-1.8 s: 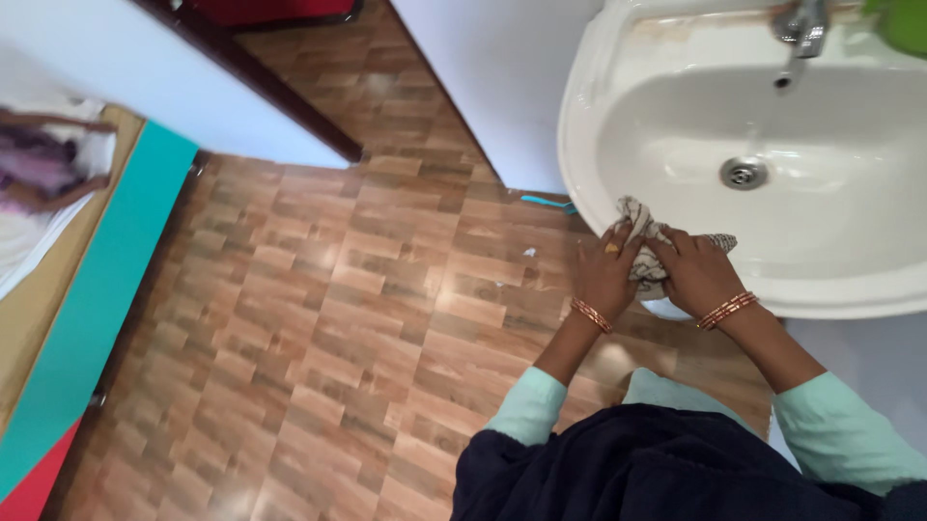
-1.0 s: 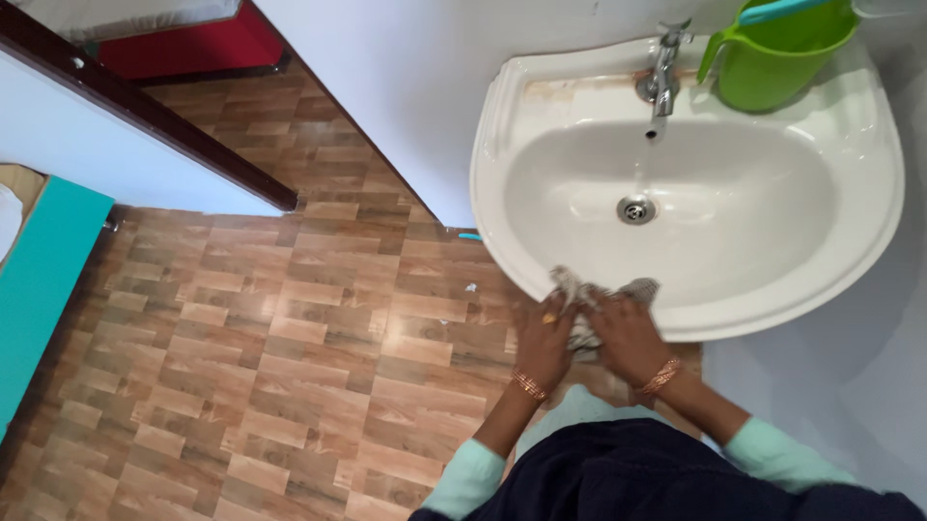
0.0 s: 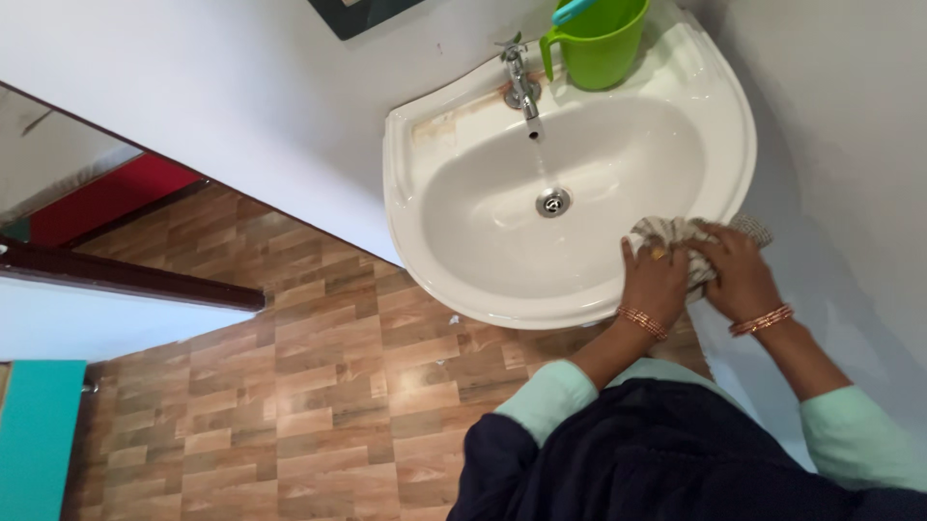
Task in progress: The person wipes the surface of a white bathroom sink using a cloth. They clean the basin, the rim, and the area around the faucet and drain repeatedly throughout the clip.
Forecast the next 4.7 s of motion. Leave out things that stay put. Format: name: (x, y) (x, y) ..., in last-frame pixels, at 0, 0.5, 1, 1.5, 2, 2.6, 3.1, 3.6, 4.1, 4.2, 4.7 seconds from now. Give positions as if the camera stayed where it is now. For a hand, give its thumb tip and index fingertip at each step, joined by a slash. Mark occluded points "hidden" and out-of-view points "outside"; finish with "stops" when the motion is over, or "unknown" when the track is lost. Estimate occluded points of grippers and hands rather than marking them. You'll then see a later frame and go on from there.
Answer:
beige striped cleaning cloth: (687, 243) (691, 229) (724, 61) (689, 42) (673, 22) (700, 92) (667, 217) (594, 289) (585, 295) (555, 294) (530, 244)
left hand: (678, 271)/(675, 251) (687, 255)/(685, 232) (715, 96)/(713, 63) (706, 61)/(672, 44) (680, 49)/(656, 30) (690, 130)/(686, 96) (644, 248)/(640, 230) (592, 309)/(578, 299) (583, 323)/(578, 308) (566, 324)/(554, 303) (555, 266)/(519, 249)
right hand: (716, 277)/(688, 242) (721, 256)/(698, 227) (750, 85)/(741, 44) (699, 53)/(688, 19) (680, 32)/outside (716, 121)/(711, 76) (671, 244)/(680, 206) (605, 302)/(612, 288) (599, 321)/(584, 300) (570, 328)/(549, 300) (553, 267)/(530, 241)

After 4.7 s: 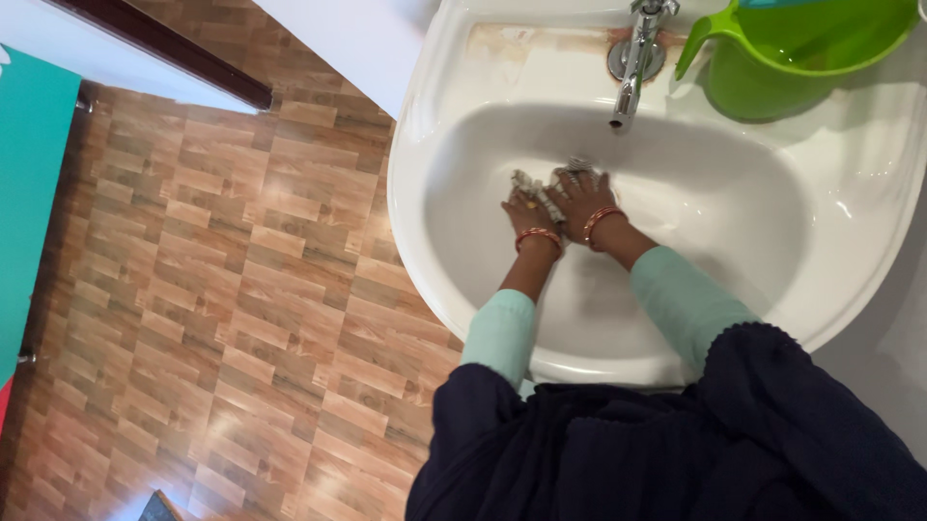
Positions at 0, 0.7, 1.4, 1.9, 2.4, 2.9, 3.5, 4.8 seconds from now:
beige striped cleaning cloth: (545, 191) (610, 242) (544, 275) (572, 298) (645, 316) (504, 285) (466, 84) (550, 319)
left hand: (559, 227)/(531, 190) (590, 273)/(594, 241) (521, 285)/(538, 266) (549, 322)/(559, 296) (624, 344)/(634, 320) (487, 320)/(495, 293) (450, 123)/(462, 88) (530, 356)/(538, 325)
right hand: (557, 229)/(547, 187) (608, 279)/(617, 244) (548, 300)/(564, 274) (586, 328)/(585, 287) (662, 352)/(659, 302) (521, 307)/(514, 276) (467, 136)/(472, 80) (582, 346)/(552, 311)

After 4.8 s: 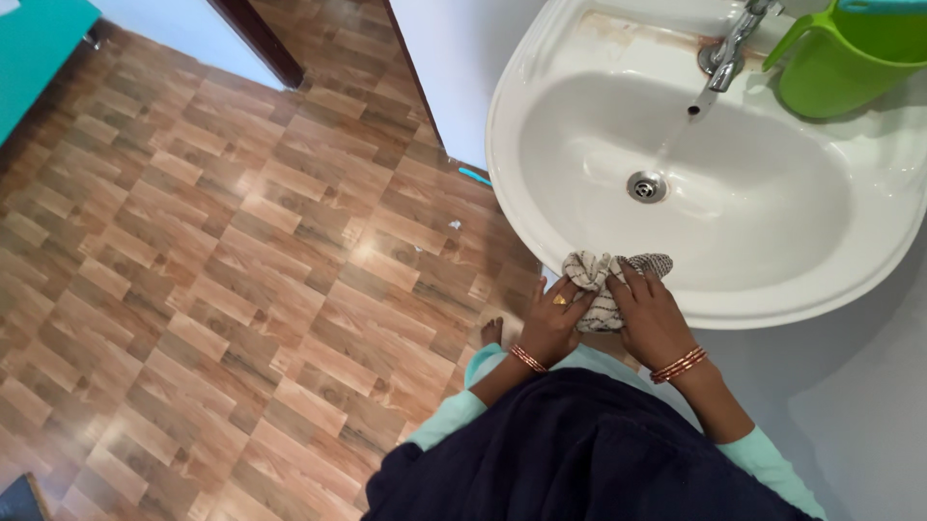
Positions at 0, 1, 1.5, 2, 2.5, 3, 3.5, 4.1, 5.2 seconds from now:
beige striped cleaning cloth: (604, 285) (527, 121) (519, 160) (607, 283) (591, 270) (581, 209) (659, 205) (666, 274) (645, 301)
left hand: (572, 322)/(592, 289) (512, 147)/(523, 116) (505, 186)/(516, 154) (583, 308)/(597, 272) (570, 270)/(585, 255) (570, 232)/(571, 206) (640, 237)/(649, 203) (665, 296)/(656, 286) (613, 324)/(631, 304)
right hand: (629, 316)/(609, 276) (524, 144)/(546, 106) (528, 192)/(534, 156) (628, 305)/(613, 269) (613, 288)/(596, 254) (570, 242)/(573, 223) (655, 239)/(658, 208) (671, 295)/(675, 293) (659, 327)/(653, 299)

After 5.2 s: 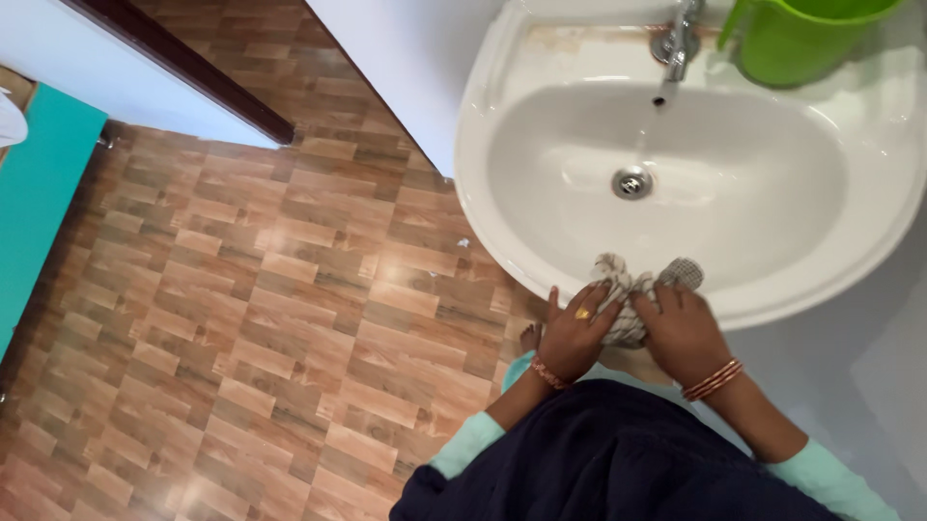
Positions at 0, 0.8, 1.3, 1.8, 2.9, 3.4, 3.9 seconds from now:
beige striped cleaning cloth: (629, 297) (473, 142) (475, 191) (575, 270) (475, 149) (477, 138) (528, 236)
left hand: (603, 325)/(616, 302) (465, 176)/(459, 151) (471, 222)/(464, 193) (566, 305)/(563, 267) (479, 188)/(472, 150) (471, 166)/(469, 130) (520, 267)/(519, 228)
right hand: (649, 320)/(636, 293) (473, 160)/(465, 133) (484, 215)/(468, 188) (601, 300)/(577, 265) (489, 166)/(475, 143) (485, 156)/(476, 129) (551, 260)/(533, 227)

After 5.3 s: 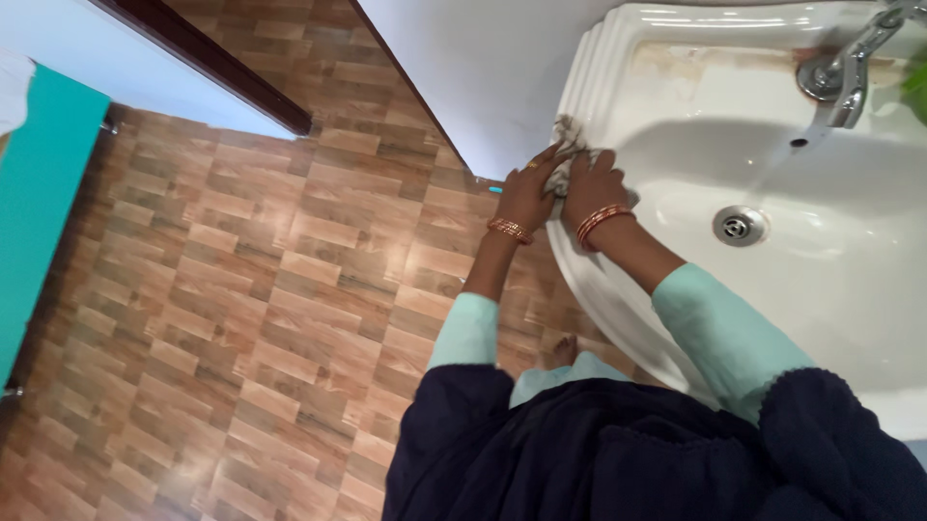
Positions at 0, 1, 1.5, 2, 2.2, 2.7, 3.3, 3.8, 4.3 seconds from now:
beige striped cleaning cloth: (566, 162) (786, 381) outside outside outside outside outside outside outside
left hand: (545, 192)/(566, 155) (745, 416)/(763, 375) outside outside outside outside outside outside (925, 358)/(926, 332)
right hand: (573, 202)/(584, 162) (813, 420)/(791, 375) outside outside outside outside outside outside outside

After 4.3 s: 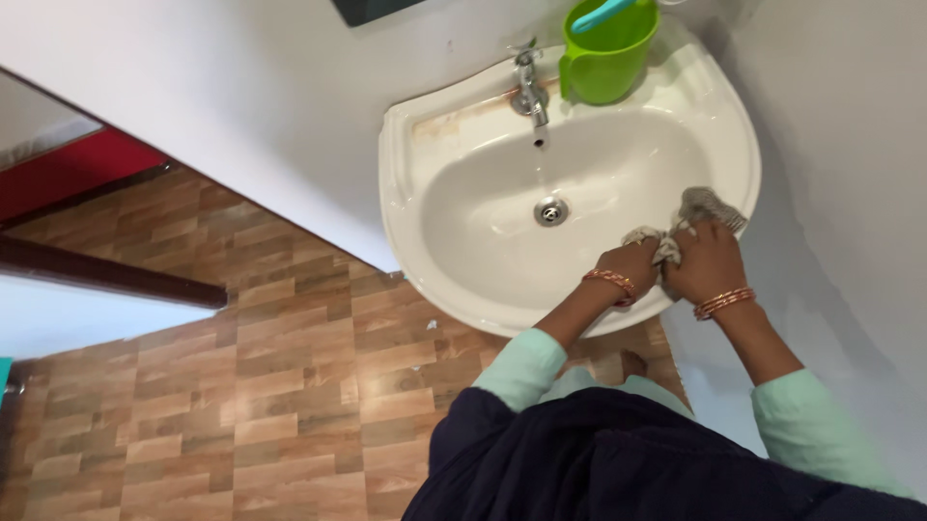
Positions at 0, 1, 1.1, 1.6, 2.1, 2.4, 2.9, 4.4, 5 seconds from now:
beige striped cleaning cloth: (672, 237) (581, 287) (547, 290) (514, 242) (585, 256) (587, 284) (554, 314) (451, 298) (624, 321)
left hand: (657, 265)/(655, 251) (562, 323)/(562, 312) (547, 319)/(539, 304) (542, 276)/(513, 255) (588, 302)/(578, 274) (583, 303)/(573, 304) (545, 350)/(545, 318) (471, 322)/(445, 310) (609, 359)/(608, 322)
right hand: (669, 262)/(674, 238) (576, 321)/(580, 317) (548, 326)/(549, 318) (535, 271)/(515, 243) (595, 293)/(582, 259) (588, 296)/(598, 291) (576, 347)/(566, 310) (466, 315)/(441, 294) (641, 352)/(618, 315)

